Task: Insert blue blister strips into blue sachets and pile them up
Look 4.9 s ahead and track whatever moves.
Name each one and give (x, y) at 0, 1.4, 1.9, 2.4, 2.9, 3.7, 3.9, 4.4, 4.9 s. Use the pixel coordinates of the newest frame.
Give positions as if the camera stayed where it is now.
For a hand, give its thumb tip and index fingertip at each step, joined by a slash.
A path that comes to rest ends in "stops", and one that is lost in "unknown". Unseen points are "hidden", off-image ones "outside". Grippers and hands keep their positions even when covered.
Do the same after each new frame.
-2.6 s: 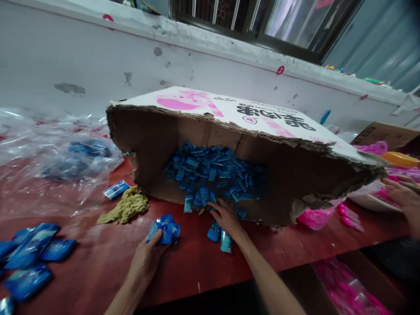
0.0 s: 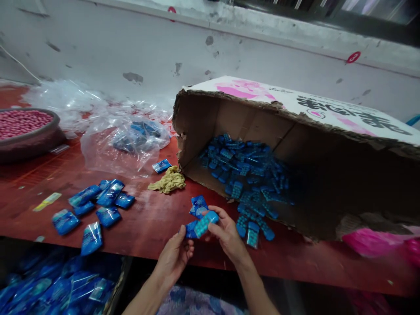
blue sachet: (192, 230) (187, 230) (186, 226) (193, 233) (194, 235) (176, 225) (122, 213) (119, 222) (119, 222)
blue blister strip: (206, 223) (205, 233) (197, 238) (198, 243) (200, 240) hidden hidden hidden hidden
left hand: (187, 227)/(188, 235) (186, 227)/(187, 229) (189, 229)/(191, 230) (194, 237)/(203, 229) (196, 235)/(202, 236) (182, 224)/(185, 226) (114, 218)/(134, 211) (189, 220)/(186, 218) (198, 219)/(197, 218)
right hand: (209, 227)/(209, 210) (205, 241)/(209, 224) (201, 245)/(199, 231) (200, 256)/(207, 218) (202, 244)/(202, 222) (201, 232)/(198, 221) (208, 217)/(206, 209) (207, 207)/(203, 208) (202, 218)/(199, 219)

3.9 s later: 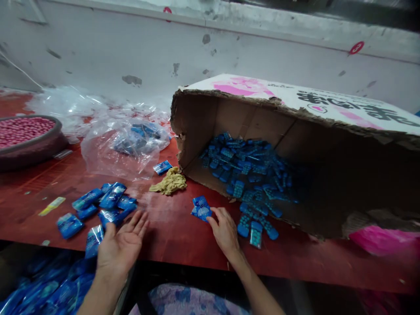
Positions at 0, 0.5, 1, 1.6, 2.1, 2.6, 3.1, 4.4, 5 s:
blue sachet: (123, 216) (121, 225) stops
blue sachet: hidden (199, 213) (194, 217) (196, 218) (196, 226) (201, 223) (199, 225) (198, 224) (198, 228)
left hand: (115, 221)/(135, 214) (190, 222)/(187, 219) (199, 220)/(199, 219) (201, 219)/(201, 218) (199, 227)/(200, 229) (199, 224)/(198, 221) (199, 225)/(198, 228) (203, 224)/(202, 228) (198, 225)/(196, 233)
right hand: (210, 217)/(208, 210) (208, 207)/(205, 208) (203, 219)/(200, 220) (204, 219)/(201, 222) (203, 230)/(199, 233) (208, 217)/(208, 214) (207, 222)/(206, 223) (206, 223)/(204, 231) (238, 221)/(243, 213)

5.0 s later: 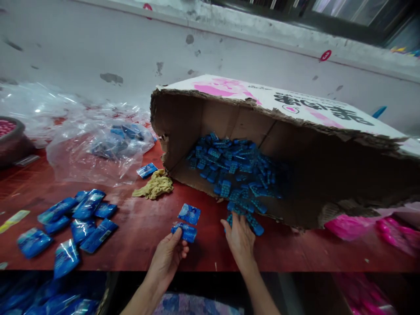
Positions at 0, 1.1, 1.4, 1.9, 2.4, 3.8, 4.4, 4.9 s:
blue sachet: (184, 232) (181, 229) (182, 227) (181, 230) (178, 226) (140, 217) (126, 205) (126, 205)
blue sachet: hidden hidden hidden hidden hidden hidden (190, 213) (181, 223)
blue blister strip: (232, 220) (198, 238) (197, 236) (192, 240) (189, 238) hidden hidden hidden
left hand: (183, 228)/(182, 237) (179, 226)/(183, 228) (183, 225)/(186, 227) (184, 229)/(189, 224) (184, 226)/(184, 229) (129, 220)/(146, 214) (177, 226)/(178, 223) (186, 224)/(186, 225)
right hand: (225, 221)/(230, 212) (195, 243)/(191, 224) (195, 242)/(195, 218) (197, 248)/(195, 222) (193, 242)/(193, 237) (189, 233)/(189, 220) (196, 216)/(196, 214) (194, 225)/(189, 223)

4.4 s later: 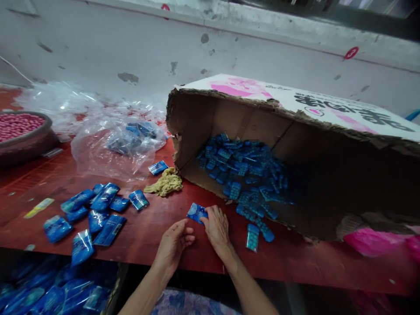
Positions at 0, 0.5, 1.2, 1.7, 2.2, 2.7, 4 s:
blue sachet: (198, 213) (191, 222) (194, 226) (199, 222) (200, 228) (196, 230) (192, 231)
blue blister strip: (253, 238) (253, 238) (253, 238) (253, 238) (253, 238) (252, 235) (216, 226)
left hand: (186, 224)/(187, 222) (196, 223)/(195, 224) (200, 224)/(198, 227) (203, 227)/(201, 225) (203, 225)/(203, 229) (193, 224)/(193, 233) (190, 230)/(192, 235)
right hand: (205, 216)/(204, 214) (203, 225)/(198, 223) (204, 224)/(201, 230) (205, 227)/(203, 228) (207, 223)/(203, 230) (251, 230)/(257, 226) (223, 217)/(222, 213)

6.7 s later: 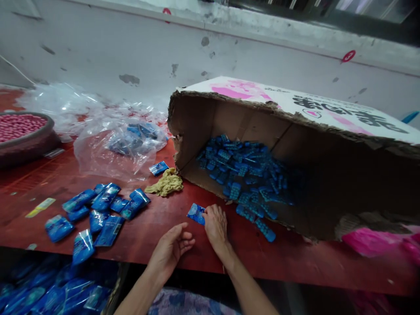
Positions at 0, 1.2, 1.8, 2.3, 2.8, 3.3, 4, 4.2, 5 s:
blue sachet: hidden hidden hidden (196, 212) (189, 219) (193, 217) (195, 229) stops
blue blister strip: hidden hidden (245, 213) (245, 213) (245, 213) (245, 213) (229, 212) (224, 208) (223, 214)
crumpled yellow rag: (167, 183) hidden (176, 180) stops
right hand: (205, 213)/(205, 213) (201, 215)/(202, 210) (197, 196)/(196, 192) (205, 215)/(202, 213) (199, 218)/(196, 220) (203, 217)/(198, 225) (226, 217)/(227, 209) (223, 212)/(225, 201) (204, 223)/(206, 215)

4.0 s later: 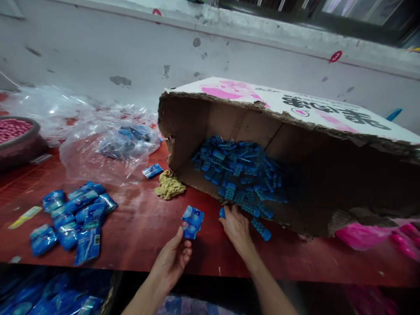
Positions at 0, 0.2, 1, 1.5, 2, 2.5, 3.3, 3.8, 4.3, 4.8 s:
blue blister strip: (224, 213) (220, 209) (218, 215) (218, 215) (213, 220) (208, 232) (194, 243) (196, 241) stops
left hand: (184, 230)/(185, 235) (183, 230)/(185, 237) (192, 232)/(190, 235) (187, 232)/(187, 238) (180, 230)/(181, 235) (183, 230)/(186, 230) (186, 231)/(188, 230) (189, 233)/(195, 228) (192, 236)/(197, 233) (192, 235)/(198, 232)
right hand: (222, 218)/(223, 210) (219, 213)/(220, 202) (199, 226)/(201, 217) (201, 223)/(199, 216) (212, 224)/(211, 215) (207, 237)/(203, 226) (194, 247)/(189, 234) (197, 247)/(197, 227) (200, 246)/(200, 219) (201, 241)/(203, 217)

